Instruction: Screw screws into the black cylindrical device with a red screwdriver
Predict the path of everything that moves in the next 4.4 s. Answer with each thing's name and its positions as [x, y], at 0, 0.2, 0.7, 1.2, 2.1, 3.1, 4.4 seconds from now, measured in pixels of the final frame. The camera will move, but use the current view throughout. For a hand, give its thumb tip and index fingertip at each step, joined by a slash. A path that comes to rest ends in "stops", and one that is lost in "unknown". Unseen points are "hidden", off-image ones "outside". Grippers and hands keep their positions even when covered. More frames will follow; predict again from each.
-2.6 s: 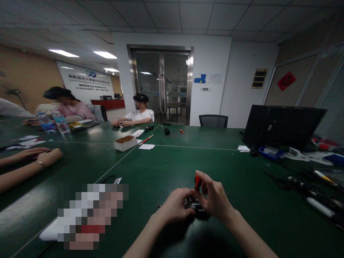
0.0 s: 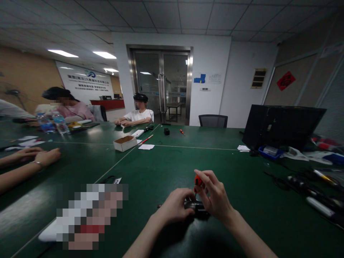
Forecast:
right hand: [199, 185]/[193, 172] [201, 185]/[194, 170] [200, 184]/[192, 175] [198, 185]/[202, 177] [199, 185]/[201, 175] [198, 185]/[196, 176] [197, 186]/[202, 176]

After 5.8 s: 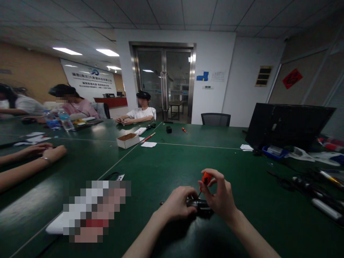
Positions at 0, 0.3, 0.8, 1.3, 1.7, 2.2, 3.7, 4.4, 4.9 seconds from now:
red and black screwdriver: [205, 183] [202, 182] [205, 181] [205, 182] [201, 180] [198, 177] stops
right hand: [201, 182]/[205, 174] [203, 180]/[201, 171] [202, 181]/[206, 171] [200, 182]/[206, 171] [205, 178]/[201, 168] [199, 172]/[192, 167] [192, 172]/[199, 170] [191, 168]/[194, 171] [195, 174]/[196, 167]

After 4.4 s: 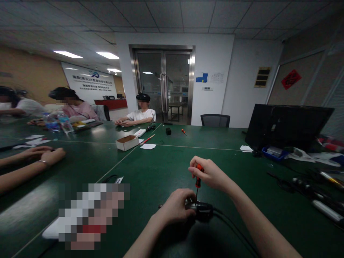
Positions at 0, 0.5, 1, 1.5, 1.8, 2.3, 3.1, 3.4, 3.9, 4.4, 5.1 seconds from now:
red and black screwdriver: [198, 180] [199, 178] [199, 177] [199, 178] [198, 178] [199, 177] [201, 174] [200, 174] [210, 173] [207, 208] [211, 210]
left hand: [192, 214]/[195, 205] [192, 214]/[195, 205] [192, 214]/[195, 205] [192, 214]/[195, 205] [193, 214]/[195, 205] [192, 214]/[195, 205] [195, 204]/[196, 207] [193, 200]/[195, 207] [193, 196]/[194, 203] [191, 192]/[192, 199] [183, 183]/[184, 192]
right hand: [189, 170]/[193, 173] [194, 176]/[195, 169] [192, 170]/[192, 170] [196, 177]/[196, 169] [198, 178]/[196, 170] [199, 176]/[197, 168] [201, 172]/[200, 166] [200, 171]/[200, 166] [212, 179]/[206, 177] [206, 218]/[205, 212] [206, 221]/[206, 215]

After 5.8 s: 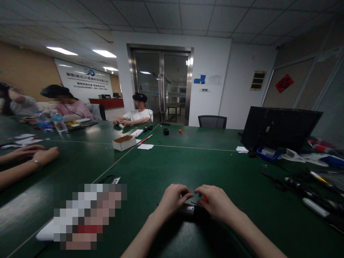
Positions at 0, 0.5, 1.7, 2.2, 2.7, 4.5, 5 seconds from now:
left hand: [191, 195]/[190, 200] [192, 193]/[187, 202] [185, 224]/[186, 207] [185, 224]/[186, 207] [186, 222]/[187, 207] [187, 198]/[192, 194] [186, 196]/[191, 200]
right hand: [200, 201]/[193, 196] [195, 197]/[188, 195] [201, 198]/[197, 200] [209, 193]/[204, 197] [205, 195]/[201, 196] unknown

